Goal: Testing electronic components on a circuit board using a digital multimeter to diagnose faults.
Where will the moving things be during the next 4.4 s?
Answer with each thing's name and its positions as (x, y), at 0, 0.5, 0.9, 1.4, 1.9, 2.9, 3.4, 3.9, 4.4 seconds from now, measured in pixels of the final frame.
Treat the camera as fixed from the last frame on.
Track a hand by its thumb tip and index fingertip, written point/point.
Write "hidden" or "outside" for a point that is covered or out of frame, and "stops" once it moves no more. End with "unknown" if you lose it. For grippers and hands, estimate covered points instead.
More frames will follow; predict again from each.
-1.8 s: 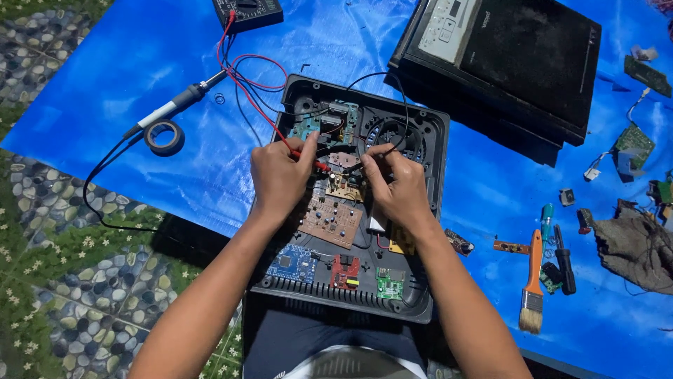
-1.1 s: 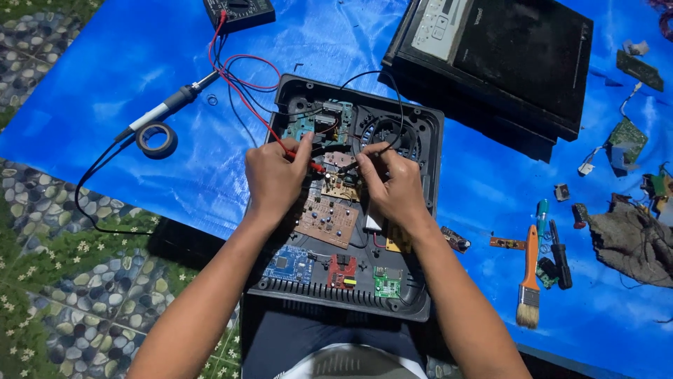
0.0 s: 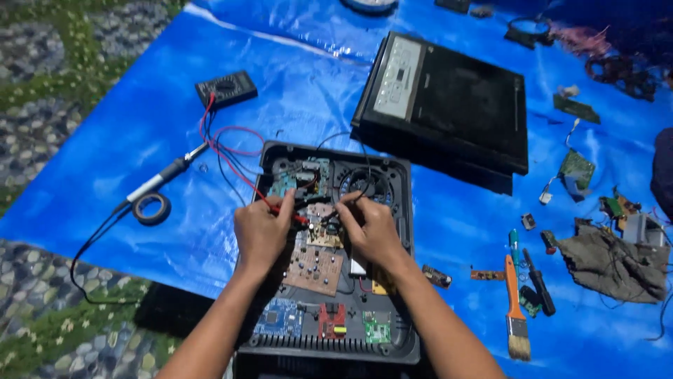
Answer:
left hand: (297, 194)/(293, 213) (299, 196)/(296, 212) (293, 193)/(296, 219) (293, 193)/(293, 224) (291, 192)/(292, 224) (291, 193)/(292, 216) (294, 195)/(294, 219) (289, 195)/(290, 217) (283, 189)/(288, 212)

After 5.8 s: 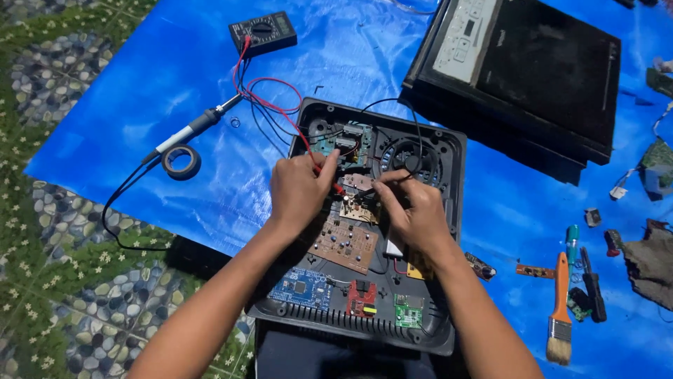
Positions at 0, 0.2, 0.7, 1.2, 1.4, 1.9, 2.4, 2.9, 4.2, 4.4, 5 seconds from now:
red multimeter probe: (333, 184) (334, 178) (336, 173) (336, 172) (335, 168) (338, 162) (338, 164) (339, 164) (337, 172) stops
black multimeter probe: (374, 192) (375, 186) (376, 177) (375, 188) stops
left hand: (339, 156)/(330, 181) (340, 150)/(328, 175) (345, 146)/(330, 176) (347, 153)/(314, 173) (346, 148)/(317, 168) (345, 144)/(327, 165) (343, 146)/(322, 171) (343, 147)/(316, 173) (340, 148)/(331, 175) stops

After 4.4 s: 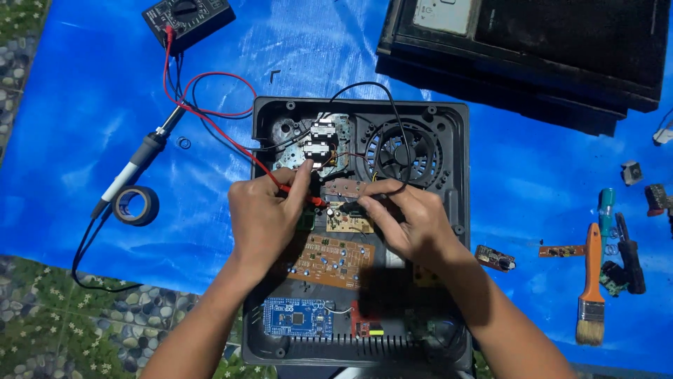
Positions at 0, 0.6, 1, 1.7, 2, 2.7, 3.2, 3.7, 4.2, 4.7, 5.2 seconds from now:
red multimeter probe: (308, 199) (306, 203) (296, 223) (299, 229) stops
black multimeter probe: (361, 204) (359, 207) (357, 212) (347, 221) (345, 221) (344, 221) (338, 227) stops
left hand: (305, 165)/(302, 201) (304, 168)/(300, 203) (293, 188)/(291, 224) (301, 199)/(300, 231) (298, 200)/(299, 232) stops
right hand: (363, 196)/(358, 192) (363, 197)/(359, 194) (364, 205)/(359, 203) (351, 213)/(347, 210) (349, 213)/(346, 210) (349, 213)/(344, 211) (336, 224)/(338, 221) stops

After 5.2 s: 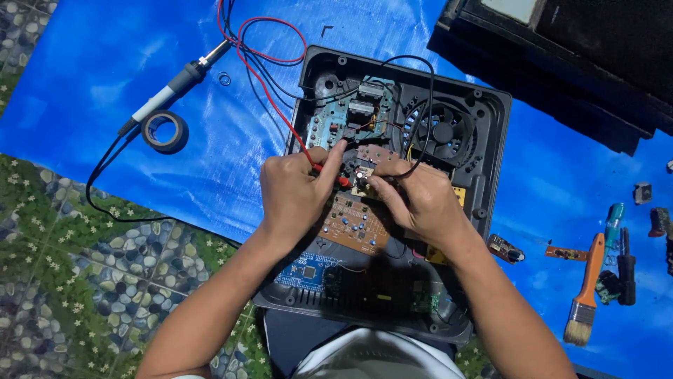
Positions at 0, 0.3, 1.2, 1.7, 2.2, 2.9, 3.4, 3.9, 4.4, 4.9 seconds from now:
red multimeter probe: (336, 178) (337, 178) (339, 177) (342, 176) (340, 177) (339, 178) (339, 175) (346, 175) stops
black multimeter probe: (372, 180) (374, 180) (383, 177) (384, 178) (380, 177) (381, 179) (381, 178) stops
left hand: (340, 150)/(332, 182) (338, 149)/(333, 182) (342, 148)/(339, 182) (345, 147)/(338, 181) (342, 147)/(337, 183) (340, 148)/(334, 185) (338, 146)/(333, 188) (348, 145)/(340, 182) (352, 141)/(341, 178) (357, 145)/(344, 183)
right hand: (372, 179)/(374, 173) (373, 180)/(373, 173) (384, 173)/(383, 169) (383, 175)/(382, 169) (380, 175)/(378, 168) (379, 174)/(379, 169) (380, 174)/(381, 169) stops

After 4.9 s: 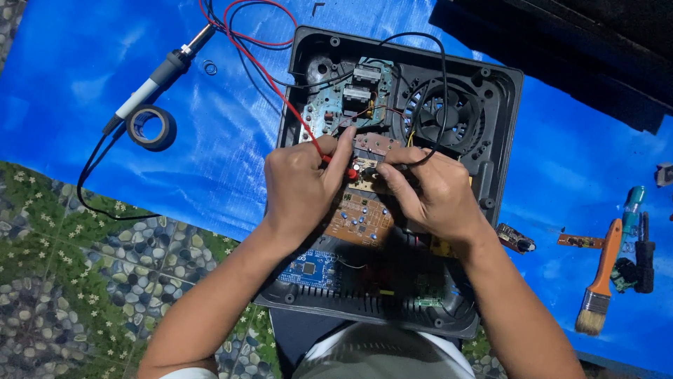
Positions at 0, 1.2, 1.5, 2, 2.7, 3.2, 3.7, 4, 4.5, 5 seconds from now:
left hand: (351, 137)/(338, 177) (361, 147)/(348, 187) (360, 146)/(344, 189) (363, 145)/(345, 190) (360, 146)/(347, 185) stops

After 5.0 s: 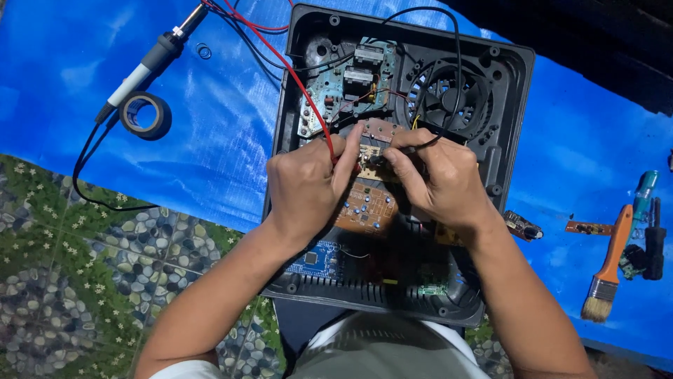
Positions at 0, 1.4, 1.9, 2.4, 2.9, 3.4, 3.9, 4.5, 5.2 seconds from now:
red multimeter probe: (346, 165) (345, 166) (343, 168) (345, 168) (347, 168) (347, 169) (349, 173) (324, 169) (345, 155)
black multimeter probe: (387, 155) (388, 155) (389, 157) (392, 157) (393, 158) (428, 149) (443, 147) (422, 153) (409, 154)
left hand: (359, 133)/(347, 172) (356, 135)/(343, 172) (353, 134)/(338, 175) (357, 136)/(342, 175) (357, 137)/(346, 171) (358, 140)/(348, 171) (360, 141)/(353, 176) (325, 134)/(324, 173) (349, 120)/(345, 157)
right hand: (388, 150)/(390, 147) (387, 149)/(387, 145) (388, 150)/(385, 145) (387, 149)/(386, 145) (391, 151)/(388, 146) (453, 132)/(441, 137) (465, 128)/(452, 138) (436, 137)/(428, 145) (419, 141)/(416, 142)

